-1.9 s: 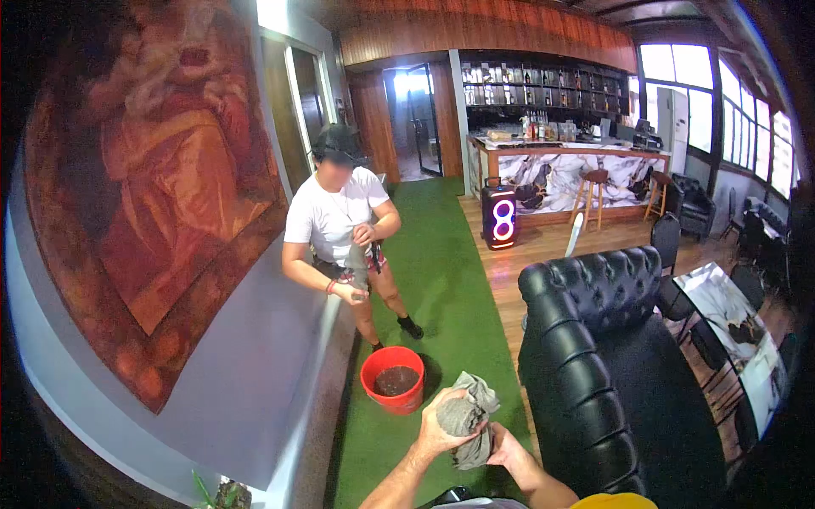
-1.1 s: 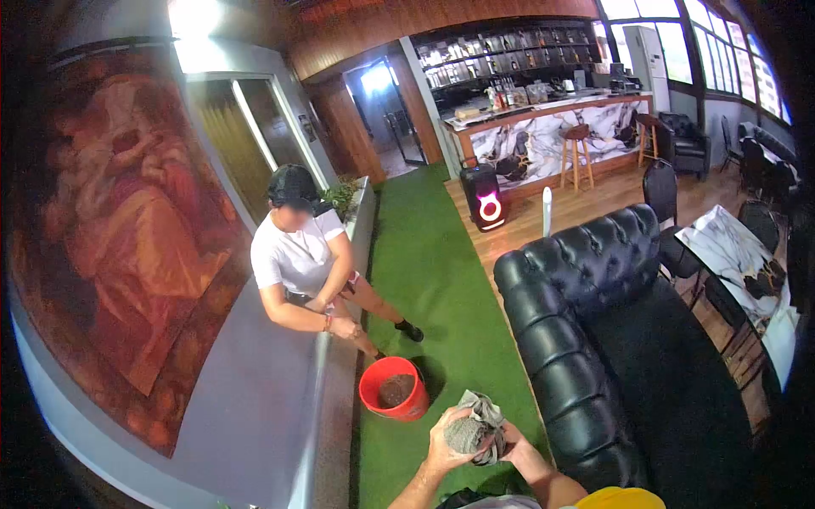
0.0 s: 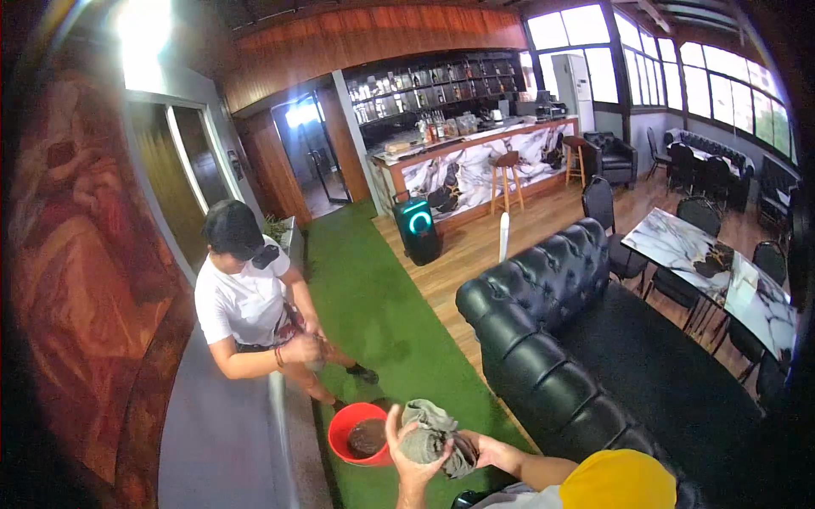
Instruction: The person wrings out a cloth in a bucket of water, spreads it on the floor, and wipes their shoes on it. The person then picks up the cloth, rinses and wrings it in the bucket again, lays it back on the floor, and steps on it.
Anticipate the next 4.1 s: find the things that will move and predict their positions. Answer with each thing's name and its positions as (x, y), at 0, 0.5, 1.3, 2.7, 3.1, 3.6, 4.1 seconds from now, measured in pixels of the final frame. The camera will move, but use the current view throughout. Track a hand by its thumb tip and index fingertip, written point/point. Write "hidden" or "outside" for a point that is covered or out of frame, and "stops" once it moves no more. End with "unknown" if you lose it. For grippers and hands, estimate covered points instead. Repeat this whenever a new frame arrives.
large grey cloth: (434, 438) (449, 394) (451, 394) (426, 448) (428, 412) (401, 420) (327, 401)
left hand: (453, 440)/(411, 421) (471, 376)/(447, 360) (451, 377)/(421, 370) (394, 444)/(374, 441) (408, 403)/(388, 405) (373, 414)/(361, 420) (314, 410)/(323, 407)
right hand: (457, 433)/(445, 441) (468, 396)/(450, 404) (469, 387)/(464, 394) (446, 426)/(440, 437) (456, 390)/(452, 395) (428, 389)/(427, 391) (329, 380)/(325, 372)

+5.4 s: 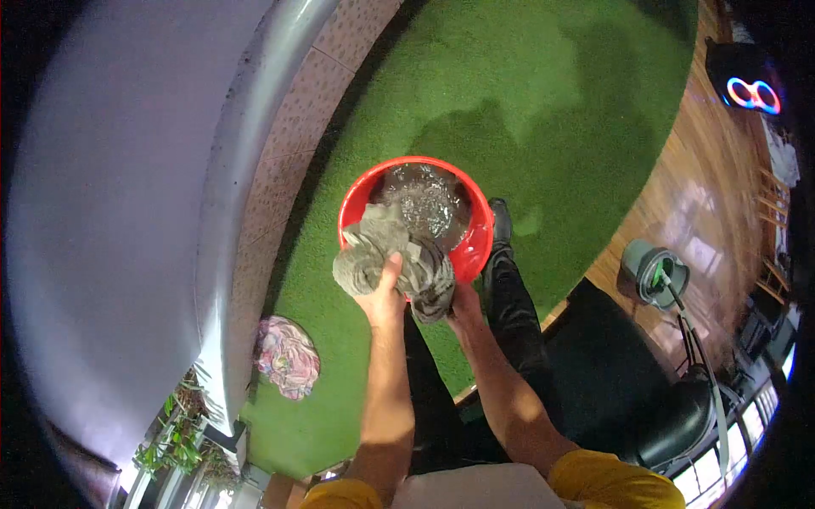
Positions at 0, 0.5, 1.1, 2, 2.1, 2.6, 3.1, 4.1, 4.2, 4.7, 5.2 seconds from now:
large grey cloth: (401, 262) (407, 292) (418, 300) (419, 280) (429, 279) (410, 237) (396, 262) (409, 296) (415, 299) (403, 349) (417, 288)
left hand: (397, 257)/(358, 239) (369, 295)/(347, 276) (387, 275)/(404, 263) (417, 251)/(432, 247) (432, 250)/(443, 247) (391, 220)/(383, 211) (365, 265)/(344, 245) (364, 306)/(369, 282) (375, 311)/(376, 289) (368, 305)/(397, 301) (418, 253)/(434, 260)
right hand: (450, 271)/(440, 265) (475, 273)/(468, 258) (453, 323)/(450, 303) (440, 329)/(436, 317) (421, 362)/(416, 349) (426, 307)/(428, 296) (447, 257)/(433, 257) (470, 266)/(454, 257) (483, 265)/(459, 257) (435, 397)/(425, 361) (431, 304)/(420, 274)

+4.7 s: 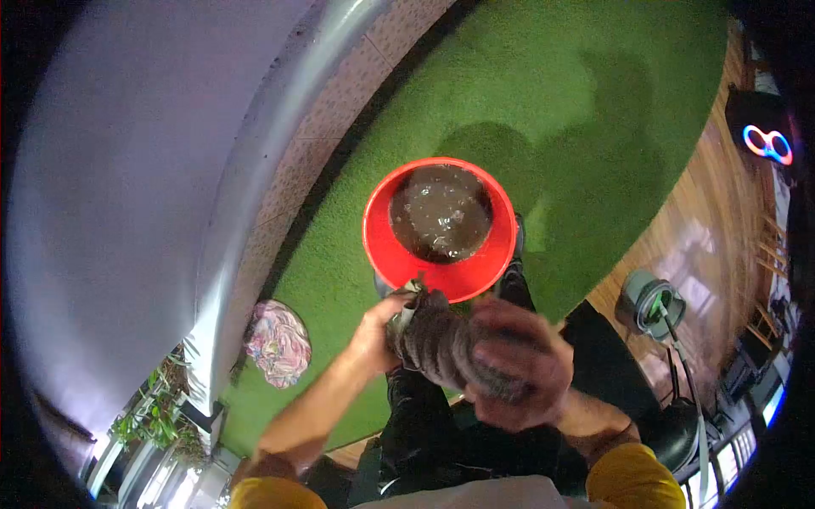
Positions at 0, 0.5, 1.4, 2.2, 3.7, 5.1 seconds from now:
large grey cloth: (443, 341) (451, 285) (445, 281) (470, 278) (462, 307) outside
left hand: (404, 295)/(430, 295) (448, 252)/(462, 262) (465, 254)/(463, 254) (477, 248)/(477, 249) (416, 268)/(420, 263) outside
right hand: (481, 389)/(484, 350) (472, 300)/(470, 268) (408, 351)/(404, 336) (445, 337)/(442, 322) (505, 315)/(506, 300) (286, 407)/(288, 407)

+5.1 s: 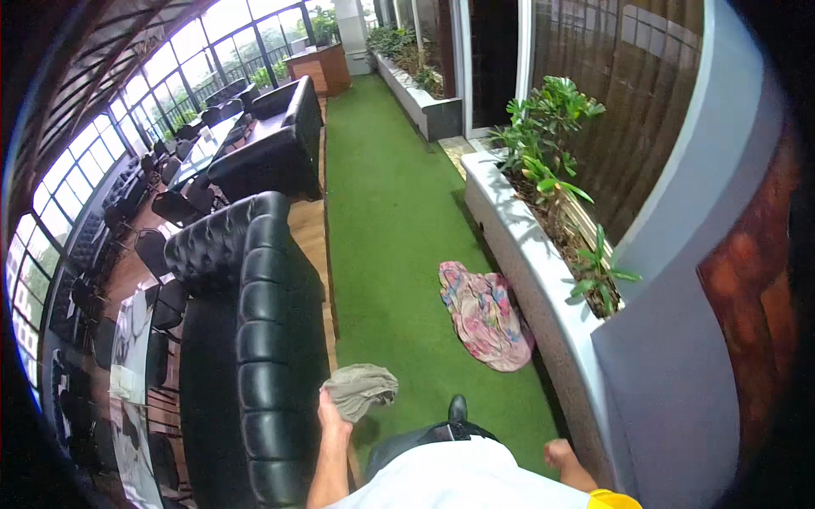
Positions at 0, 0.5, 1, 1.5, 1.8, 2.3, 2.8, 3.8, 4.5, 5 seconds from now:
large grey cloth: (360, 389) (373, 286) (385, 164) (355, 128) (342, 108) (333, 101) (331, 91) (339, 76) (336, 94) (348, 81)
left hand: (324, 385)/(340, 377) (348, 278)/(360, 279) (383, 164)/(383, 161) (342, 130)/(342, 130) (322, 121)/(321, 121) (312, 103)/(312, 101) (309, 95)/(307, 98) (318, 82)/(320, 81) (299, 100)/(302, 99) (314, 77)/(314, 78)
right hand: (545, 453)/(546, 457) (407, 271)/(400, 255) (392, 159)/(391, 162) (368, 114)/(366, 115) (358, 90)/(356, 91) (342, 81)/(340, 80) (347, 78)/(347, 76) (347, 59)/(345, 57) (365, 83)/(363, 84) (369, 66)/(366, 67)

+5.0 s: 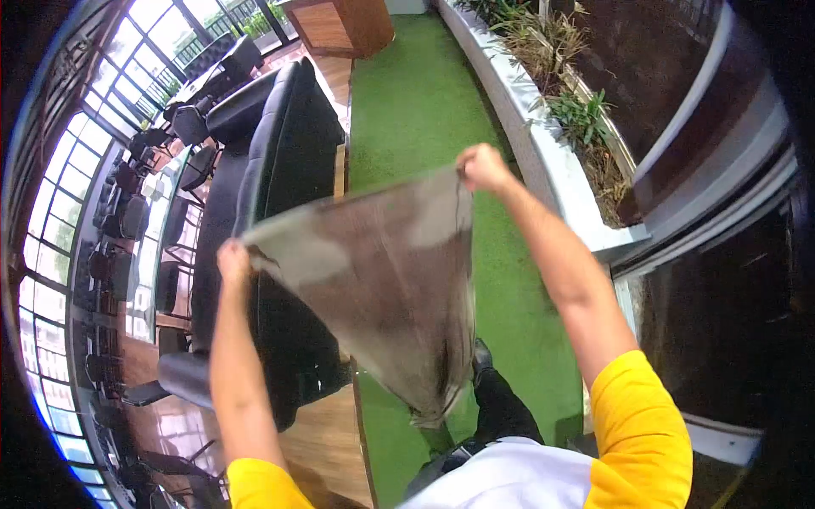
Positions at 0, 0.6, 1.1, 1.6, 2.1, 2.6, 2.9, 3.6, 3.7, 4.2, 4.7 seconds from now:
large grey cloth: (382, 280) (346, 38) (400, 216) (424, 291) (473, 388) (463, 449) (473, 473) (474, 486) (471, 487) (467, 486) (461, 387)
left hand: (243, 244)/(248, 247) (128, 105)/(132, 92) (315, 290)/(317, 286) (357, 378)/(359, 375) (392, 456)/(396, 454) (392, 507)/(394, 504) outside outside outside outside outside
right hand: (473, 166)/(460, 165) outside (519, 247)/(510, 243) (538, 356)/(532, 353) (567, 446)/(561, 442) (541, 501)/(539, 497) outside outside outside outside outside

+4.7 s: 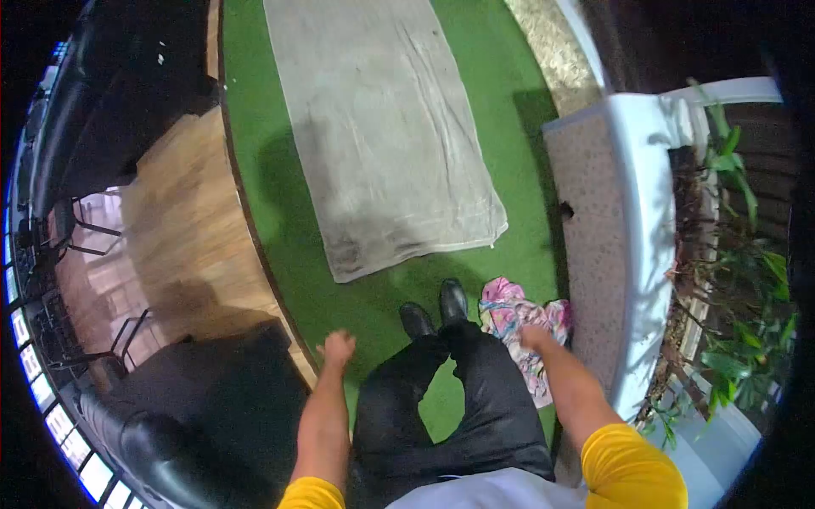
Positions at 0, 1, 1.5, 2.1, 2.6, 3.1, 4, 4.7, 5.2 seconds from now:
left hand: (354, 340)/(348, 333) (405, 455)/(417, 455) (403, 467)/(405, 456) (264, 463)/(272, 455) (252, 447)/(260, 447) (164, 381)/(161, 389) (124, 188)/(125, 202) (117, 65)/(116, 75) outside
right hand: (523, 340)/(523, 336) (654, 244)/(642, 242) (660, 233)/(651, 236) (566, 242)/(562, 250) (465, 120)/(460, 128) (457, 24)/(461, 35) outside outside outside

